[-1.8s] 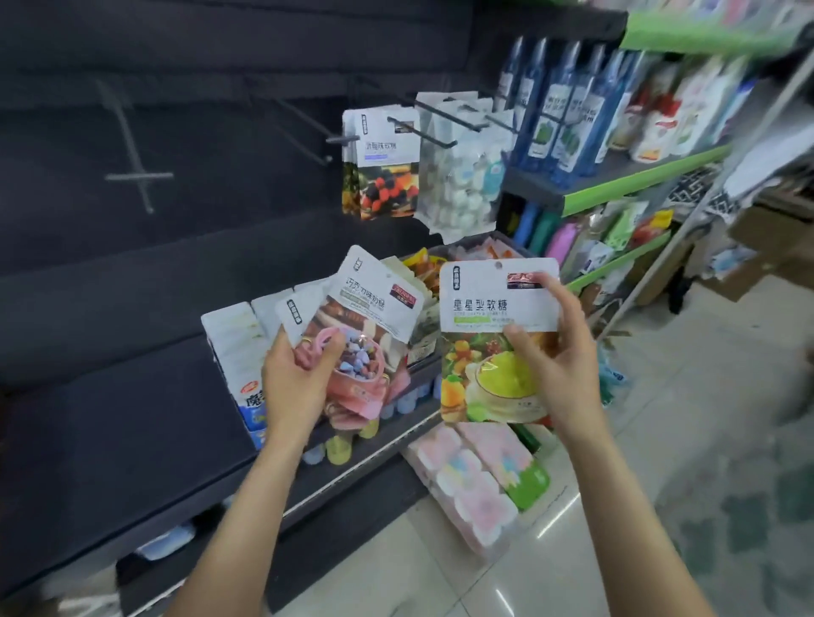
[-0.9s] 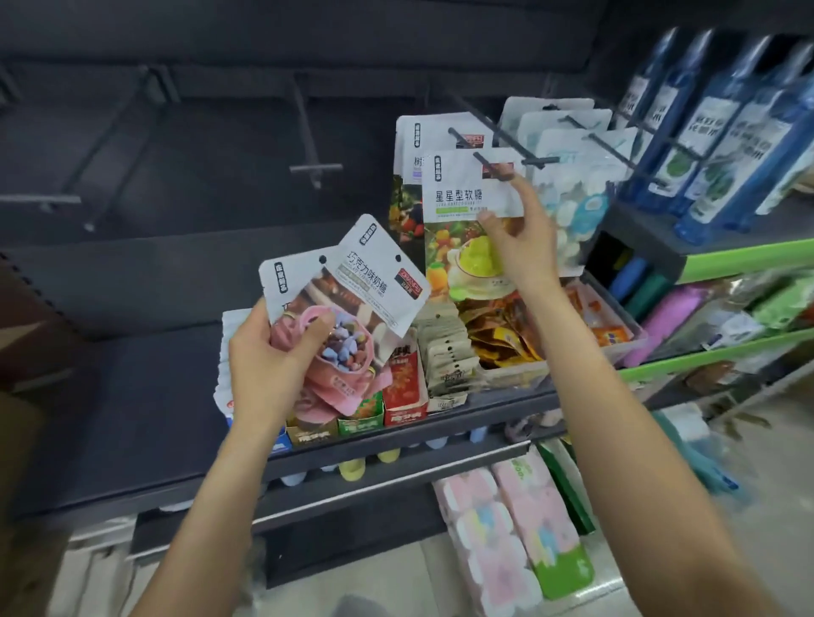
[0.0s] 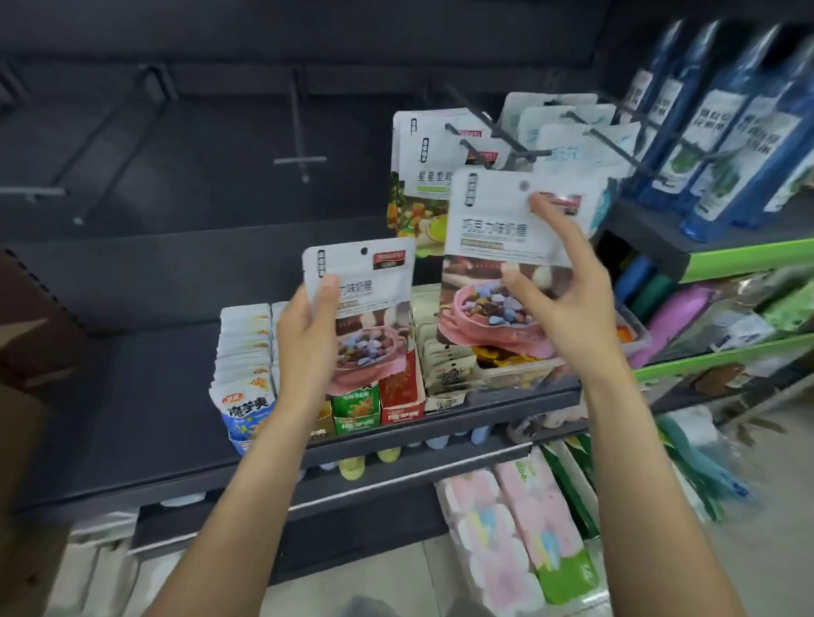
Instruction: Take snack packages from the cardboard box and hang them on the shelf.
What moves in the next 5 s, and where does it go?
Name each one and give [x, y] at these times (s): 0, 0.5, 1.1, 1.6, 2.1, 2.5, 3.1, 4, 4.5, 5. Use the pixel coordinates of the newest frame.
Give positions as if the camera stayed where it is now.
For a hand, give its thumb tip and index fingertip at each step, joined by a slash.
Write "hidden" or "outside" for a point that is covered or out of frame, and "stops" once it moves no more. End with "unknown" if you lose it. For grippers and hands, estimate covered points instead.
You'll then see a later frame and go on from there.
pink and white chocolate candy pouch: [513, 262] [487, 234] [467, 149] [467, 149] hidden hidden hidden hidden hidden hidden
pink and white chocolate candy pouch: [361, 315] [380, 310] [478, 262] [489, 252] [451, 196] [440, 196] stops
left hand: [330, 271]/[349, 269] [346, 250]/[360, 243] [457, 201]/[443, 182] [475, 217]/[457, 161] [436, 191]/[418, 130] [423, 229]/[415, 190] outside outside outside outside
right hand: [505, 271]/[525, 205] [488, 234]/[498, 165] [526, 241]/[550, 193] [530, 217]/[530, 168] [454, 194]/[471, 145] [482, 237]/[475, 225] [49, 528]/[32, 521] outside outside outside

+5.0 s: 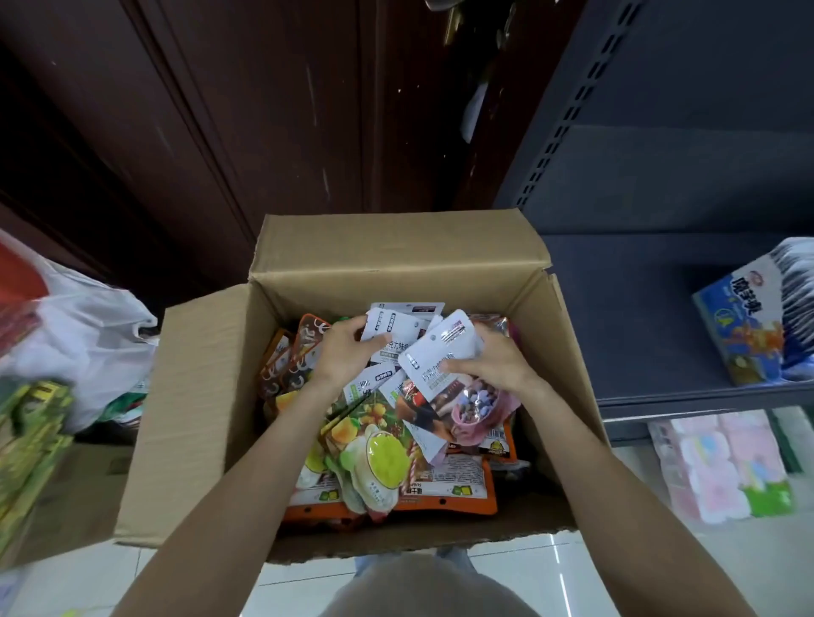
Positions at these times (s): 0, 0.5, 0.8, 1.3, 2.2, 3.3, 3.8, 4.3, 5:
pink and white chocolate candy pouch: [459, 377] [544, 315] [562, 330] [697, 392] outside outside outside outside outside
raspberry gummy pouch: [415, 401] [444, 304] [476, 316] [547, 345] outside outside outside outside outside
pink and white chocolate candy pouch: [392, 340] [424, 260] [464, 266] [501, 322] outside outside outside outside outside
green and white star gummy pouch: hidden [379, 236] [430, 247] [460, 293] outside hidden hidden hidden hidden
left hand: [389, 334]/[383, 324] [406, 231]/[426, 221] [464, 249]/[480, 241] [519, 329]/[524, 320] outside outside outside outside outside
right hand: [438, 368]/[451, 338] [524, 290]/[544, 255] [535, 293]/[576, 238] [671, 332]/[733, 320] outside outside outside outside outside

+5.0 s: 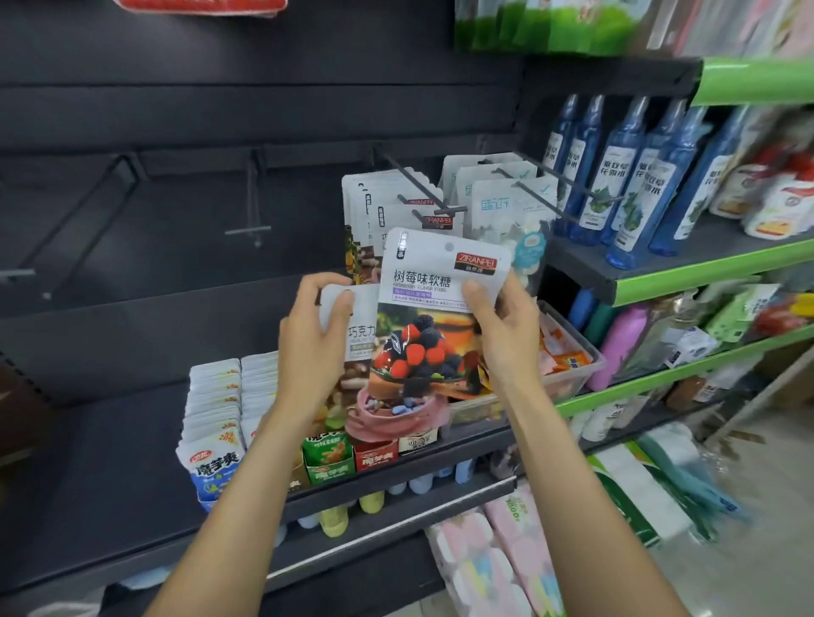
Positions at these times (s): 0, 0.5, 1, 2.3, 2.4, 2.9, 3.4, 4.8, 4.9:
raspberry gummy pouch: [436, 318] [437, 301] [437, 300] [417, 210] [417, 210] [417, 210] hidden hidden hidden
pink and white chocolate candy pouch: [373, 365] [386, 366] [380, 364] [469, 340] [469, 339] [467, 323] [448, 290] [408, 266] [406, 260]
green and white star gummy pouch: hidden hidden hidden [403, 305] [406, 299] [405, 289] [397, 259] hidden hidden
left hand: [346, 291]/[350, 281] [385, 278]/[403, 255] [385, 278]/[393, 232] [395, 230]/[411, 215] [398, 227]/[414, 214] [408, 223]/[412, 208] [388, 208]/[374, 201] [398, 245]/[388, 206] [394, 241]/[386, 201]
right hand: [466, 281]/[466, 263] [461, 254]/[463, 223] [456, 245]/[460, 217] [483, 286]/[485, 260] [478, 290]/[477, 263] [476, 276]/[475, 253] [465, 249]/[457, 244] [421, 235]/[440, 203] [418, 232]/[436, 203]

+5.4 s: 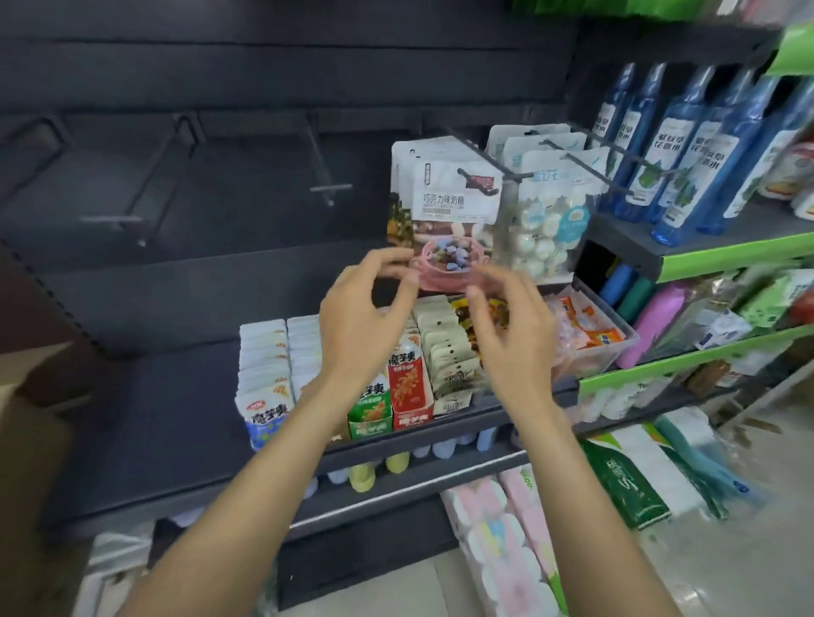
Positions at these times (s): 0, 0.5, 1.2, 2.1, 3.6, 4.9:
green and white star gummy pouch: hidden hidden outside outside outside [438, 353]
green and white star gummy pouch: hidden hidden outside outside outside [493, 414]
left hand: [414, 272]/[416, 251] outside outside outside outside [455, 369]/[452, 343]
right hand: [477, 285]/[477, 266] outside/[179, 608] outside outside outside [529, 323]/[515, 337]

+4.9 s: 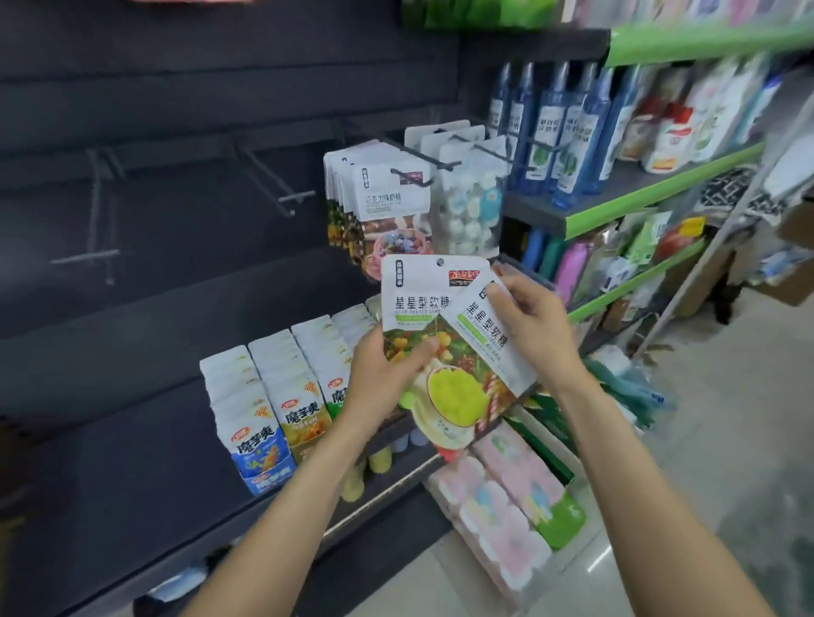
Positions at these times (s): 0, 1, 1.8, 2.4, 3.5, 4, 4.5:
green and white star gummy pouch: [420, 324] [423, 240] [422, 207] [422, 207] hidden hidden hidden
green and white star gummy pouch: [477, 363] [465, 264] [496, 262] [472, 254] [448, 237] [437, 243] [407, 224]
left hand: [435, 336]/[429, 314] [415, 207]/[398, 180] [472, 252]/[471, 241] [408, 201]/[392, 189] [432, 218]/[407, 179] [414, 219]/[386, 188] [387, 209]/[365, 187]
right hand: [485, 284]/[478, 297] [455, 202]/[452, 210] [484, 203]/[477, 175] [473, 211]/[488, 197] [440, 189]/[452, 171] [427, 191]/[431, 176] [420, 223]/[420, 198]

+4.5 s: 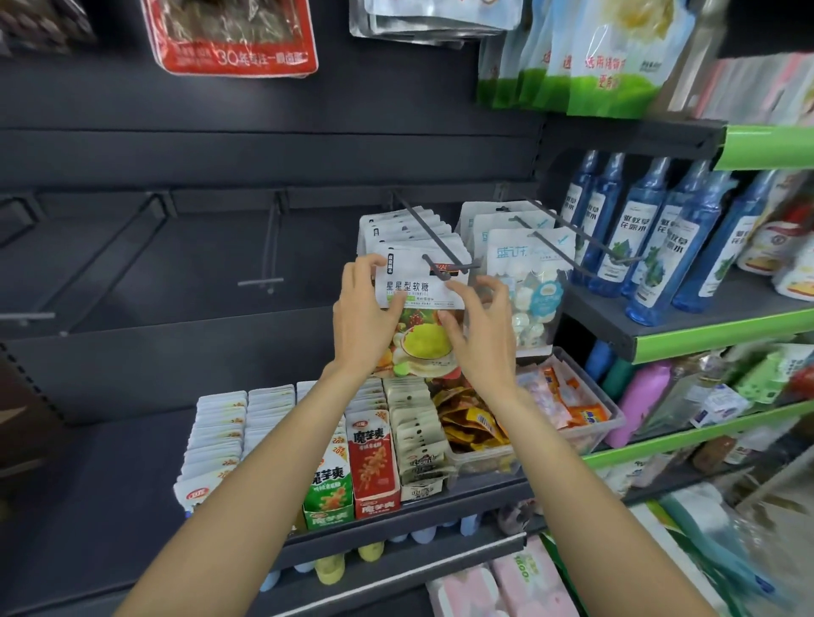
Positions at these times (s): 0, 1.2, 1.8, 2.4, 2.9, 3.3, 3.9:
green and white star gummy pouch: [422, 312] hidden hidden hidden hidden hidden [441, 300]
left hand: [405, 291]/[385, 263] outside outside outside outside outside outside
right hand: [442, 311]/[449, 284] outside outside outside outside outside outside

